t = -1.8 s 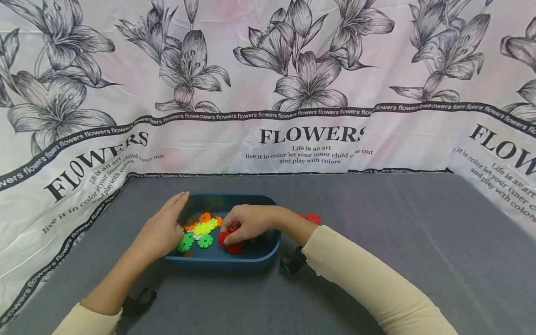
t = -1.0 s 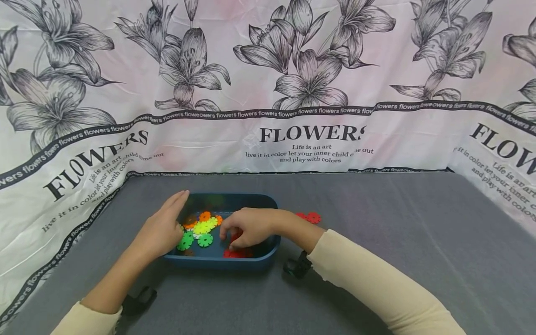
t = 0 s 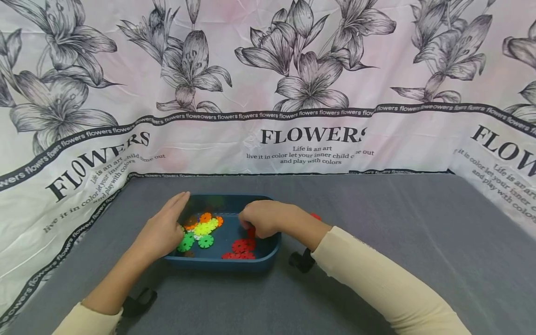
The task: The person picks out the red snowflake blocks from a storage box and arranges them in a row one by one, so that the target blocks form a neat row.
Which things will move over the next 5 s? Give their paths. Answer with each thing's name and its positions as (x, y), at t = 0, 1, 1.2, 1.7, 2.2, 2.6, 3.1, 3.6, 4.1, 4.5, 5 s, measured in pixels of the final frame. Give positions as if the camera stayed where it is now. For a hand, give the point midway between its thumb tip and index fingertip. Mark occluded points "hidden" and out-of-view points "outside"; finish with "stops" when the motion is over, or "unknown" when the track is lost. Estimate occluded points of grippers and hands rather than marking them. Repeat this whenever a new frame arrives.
red snowflake block: (251, 233) (240, 225) (241, 220) (248, 220) (255, 218) (264, 215) (278, 214) (294, 215) (319, 218) (328, 218) (326, 219)
right hand: (258, 231) (248, 219) (248, 215) (253, 213) (262, 210) (270, 207) (284, 205) (300, 207) (325, 210) (332, 210) (328, 220)

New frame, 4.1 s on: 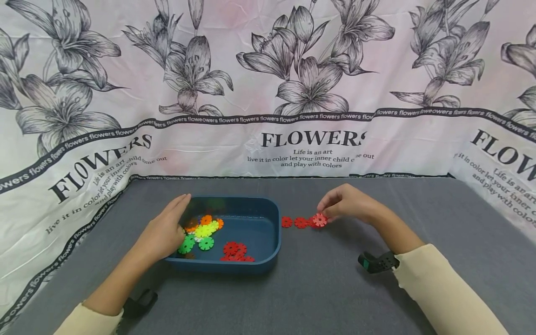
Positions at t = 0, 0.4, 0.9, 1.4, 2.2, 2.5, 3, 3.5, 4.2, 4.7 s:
right hand: (325, 212) (332, 213) (328, 222) (329, 224) (320, 212) (296, 211) (240, 250) (238, 263) (243, 246) (242, 236)

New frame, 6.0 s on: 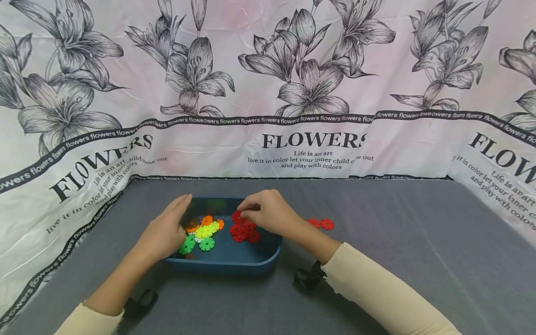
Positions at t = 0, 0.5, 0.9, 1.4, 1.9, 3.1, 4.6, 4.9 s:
red snowflake block: (240, 217) (245, 214) (249, 212) (256, 212) (263, 212) (295, 212) (345, 224) (341, 225)
right hand: (244, 214) (253, 213) (260, 210) (266, 209) (274, 209) (304, 208) (349, 219) (343, 225)

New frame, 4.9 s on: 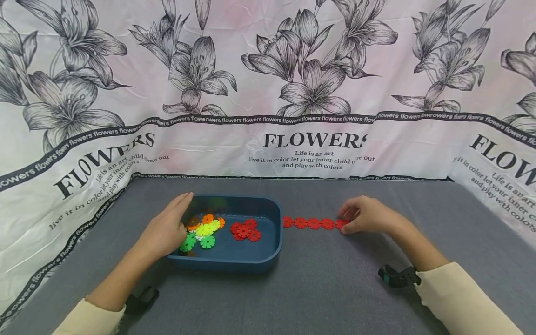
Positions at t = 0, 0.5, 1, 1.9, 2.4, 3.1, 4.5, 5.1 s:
right hand: (343, 224) (342, 225) (341, 225) (248, 223) (246, 240) (253, 242) stops

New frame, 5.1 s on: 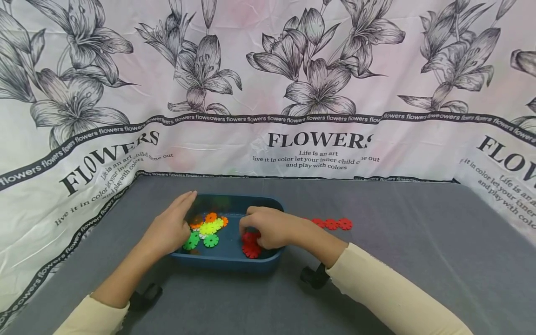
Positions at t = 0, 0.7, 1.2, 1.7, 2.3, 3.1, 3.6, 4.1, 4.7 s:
red snowflake block: hidden (251, 235) (251, 230) (260, 222) (278, 214) (306, 212) (329, 209) (345, 213) (362, 223)
right hand: (255, 238) (256, 231) (256, 227) (267, 219) (286, 208) (316, 207) (338, 204) (352, 208) (367, 219)

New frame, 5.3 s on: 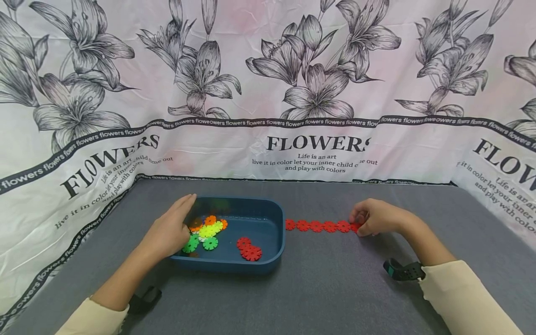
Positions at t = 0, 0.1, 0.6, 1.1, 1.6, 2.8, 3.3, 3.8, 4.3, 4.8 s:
right hand: (359, 230) (358, 230) (359, 229) (331, 217) (257, 238) (253, 254) stops

